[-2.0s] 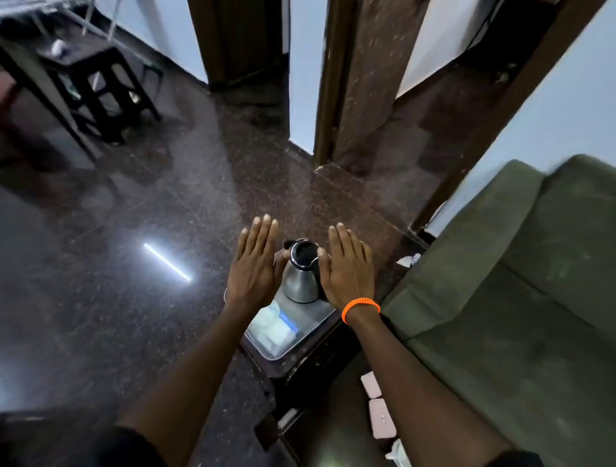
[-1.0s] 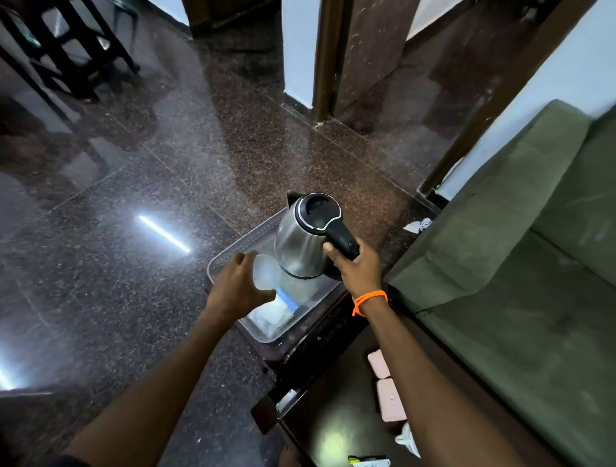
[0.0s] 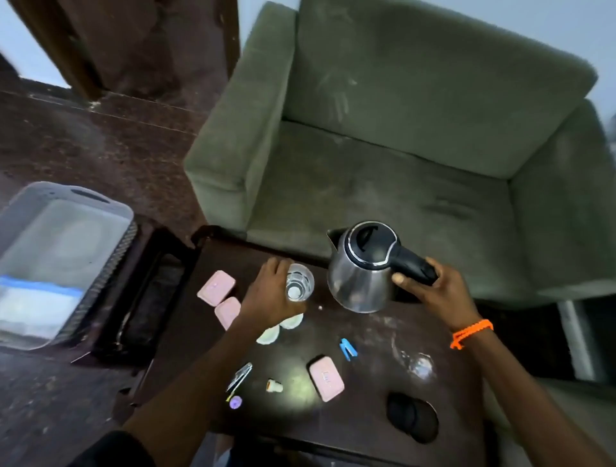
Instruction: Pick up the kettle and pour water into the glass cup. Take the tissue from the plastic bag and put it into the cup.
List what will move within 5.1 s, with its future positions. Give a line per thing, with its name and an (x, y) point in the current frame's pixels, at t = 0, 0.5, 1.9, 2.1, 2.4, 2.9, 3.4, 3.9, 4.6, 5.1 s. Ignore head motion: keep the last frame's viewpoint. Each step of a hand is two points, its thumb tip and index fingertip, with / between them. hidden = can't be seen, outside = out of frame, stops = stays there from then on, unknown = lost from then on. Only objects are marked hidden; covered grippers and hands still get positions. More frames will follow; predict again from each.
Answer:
steel electric kettle: (366, 268) (407, 305) (408, 310) (416, 311) (427, 310) (427, 310) (417, 312) (403, 317) (261, 249) (36, 202)
clear drinking glass: (297, 283) (346, 299) (344, 300) (344, 300) (344, 300) (344, 300) (344, 300) (344, 300) (344, 300) hidden
left hand: (305, 307)/(295, 270) (349, 321)/(346, 285) (335, 321)/(326, 278) (333, 322)/(324, 278) (329, 324)/(321, 280) (327, 325)/(318, 282) (323, 324)/(315, 282) (333, 307)/(317, 282) (196, 257)/(189, 248) (19, 235)/(19, 235)
right hand: (395, 274)/(408, 274) (429, 318)/(432, 301) (407, 314)/(430, 308) (417, 314)/(440, 307) (430, 314)/(451, 304) (428, 312)/(448, 304) (417, 316)/(437, 307) (424, 332)/(426, 315) (298, 260)/(300, 246) (75, 199)/(103, 201)

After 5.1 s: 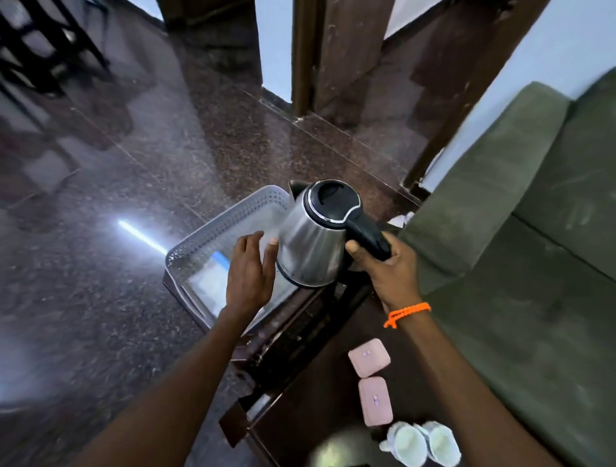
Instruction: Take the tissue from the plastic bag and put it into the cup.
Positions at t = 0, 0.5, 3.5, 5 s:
steel electric kettle: (321, 234) (272, 215) hidden hidden
plastic bag with blue zip: (210, 281) (210, 281) outside outside
white folded tissue: (210, 284) (210, 284) outside outside
left hand: (272, 242)/(263, 236) (237, 243)/(231, 243) outside outside
right hand: (349, 243)/(359, 249) (284, 218)/(297, 224) outside outside

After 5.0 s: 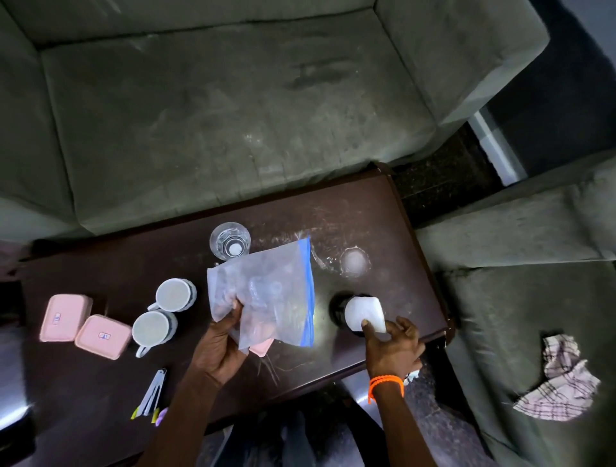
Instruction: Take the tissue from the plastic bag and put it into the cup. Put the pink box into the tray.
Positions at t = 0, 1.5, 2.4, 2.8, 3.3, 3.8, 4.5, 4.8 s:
plastic bag with blue zip: (264, 294) outside outside outside outside outside outside outside
white folded tissue: (365, 314) (395, 292) stops
small pink box: (103, 336) (103, 336) (103, 336) (103, 336) (103, 336) (103, 336) (94, 337) (90, 337)
left hand: (238, 307)/(251, 294) outside outside outside outside outside outside (41, 327)/(48, 291)
right hand: (362, 323)/(376, 325) outside outside outside outside outside outside (73, 367)/(86, 323)

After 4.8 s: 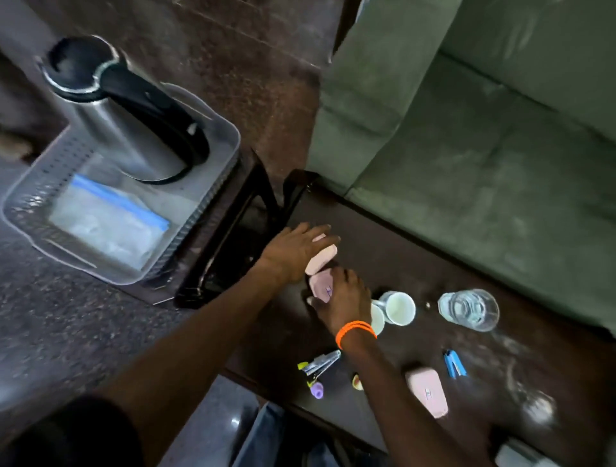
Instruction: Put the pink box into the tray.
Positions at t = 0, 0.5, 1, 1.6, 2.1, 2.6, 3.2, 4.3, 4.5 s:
small pink box: (321, 256) (284, 245) (108, 220) (119, 237) (109, 235) stops
small pink box: (322, 285) (312, 257) (127, 224) (138, 250) stops
small pink box: (428, 392) (428, 392) (428, 392) (428, 392) (428, 392) (424, 401) (392, 360) (86, 212) (94, 204)
left hand: (315, 257)/(335, 235) (271, 266)/(295, 225) (70, 252)/(122, 198) (88, 254)/(135, 215) (214, 256)/(233, 227) (418, 411)/(422, 372) (378, 393)/(387, 326) (61, 227)/(70, 182) (88, 208)/(85, 167)
right hand: (307, 301)/(331, 274) (294, 266)/(322, 232) (103, 214)/(152, 194) (147, 239)/(159, 223) (239, 273)/(253, 258) (433, 408)/(425, 364) (411, 397)/(400, 333) (55, 239)/(94, 201) (105, 217)/(137, 191)

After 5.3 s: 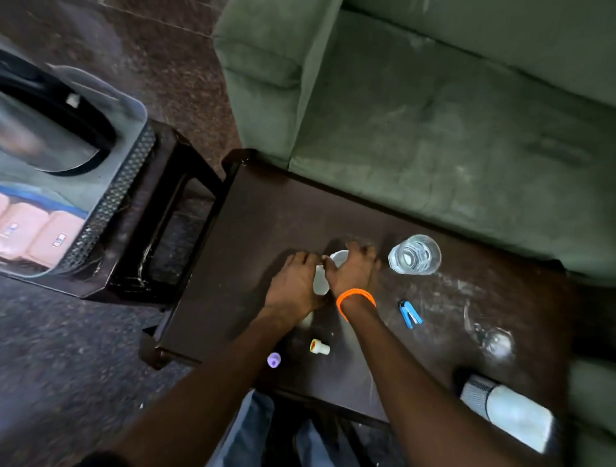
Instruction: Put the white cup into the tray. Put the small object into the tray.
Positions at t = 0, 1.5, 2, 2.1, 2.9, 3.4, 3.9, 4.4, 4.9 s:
small pink box: (4, 204) (4, 204) outside outside outside outside outside stops
white teacup: (319, 280) outside outside outside stops
white teacup: (339, 260) (55, 172) (61, 174) (61, 174) (61, 179) (75, 181) stops
bunch of yellow-tipped pens: (263, 340) (263, 340) (263, 340) (263, 340) (263, 340) (263, 340) (263, 340) (270, 337) (265, 321)
left hand: (326, 301)/(320, 262) outside (8, 174)/outside (12, 188)/outside (2, 225)/outside outside (155, 282)/(156, 268) (270, 359)/(267, 333) (264, 325)/(257, 319)
right hand: (325, 258)/(345, 246) (31, 179)/(56, 146) (41, 184)/(61, 145) (41, 184)/(62, 147) (43, 194)/(57, 164) (7, 226)/(8, 230) (169, 263)/(170, 254) (281, 351)/(275, 327) (271, 316)/(266, 312)

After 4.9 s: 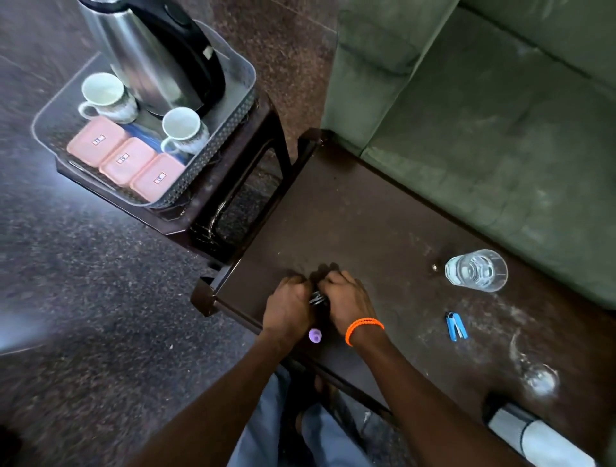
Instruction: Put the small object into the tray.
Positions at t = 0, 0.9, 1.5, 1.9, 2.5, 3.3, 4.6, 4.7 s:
bunch of yellow-tipped pens: (316, 298) (151, 166) (148, 174) stops
small purple stamp: (315, 335) (315, 335) (317, 333) (318, 332) (116, 145) (108, 151) stops
small cream stamp: hidden hidden (361, 335) (356, 328) (149, 128) (120, 134) stops
small blue stapler: (456, 326) (456, 326) (456, 326) (456, 326) (456, 326) (456, 326) (301, 192) (237, 161)
left hand: (317, 301)/(311, 294) (156, 178)/(144, 169) (329, 365)/(330, 339) (320, 336)/(319, 334) (118, 149)/(123, 147) (259, 193)/(255, 172) (284, 197)/(287, 187) (220, 174)/(220, 161)
right hand: (325, 294)/(319, 290) (173, 165)/(160, 151) (350, 335)/(355, 314) (361, 338)/(354, 308) (164, 134)/(153, 126) (276, 196)/(280, 188) (313, 204)/(304, 185) (251, 172)/(240, 152)

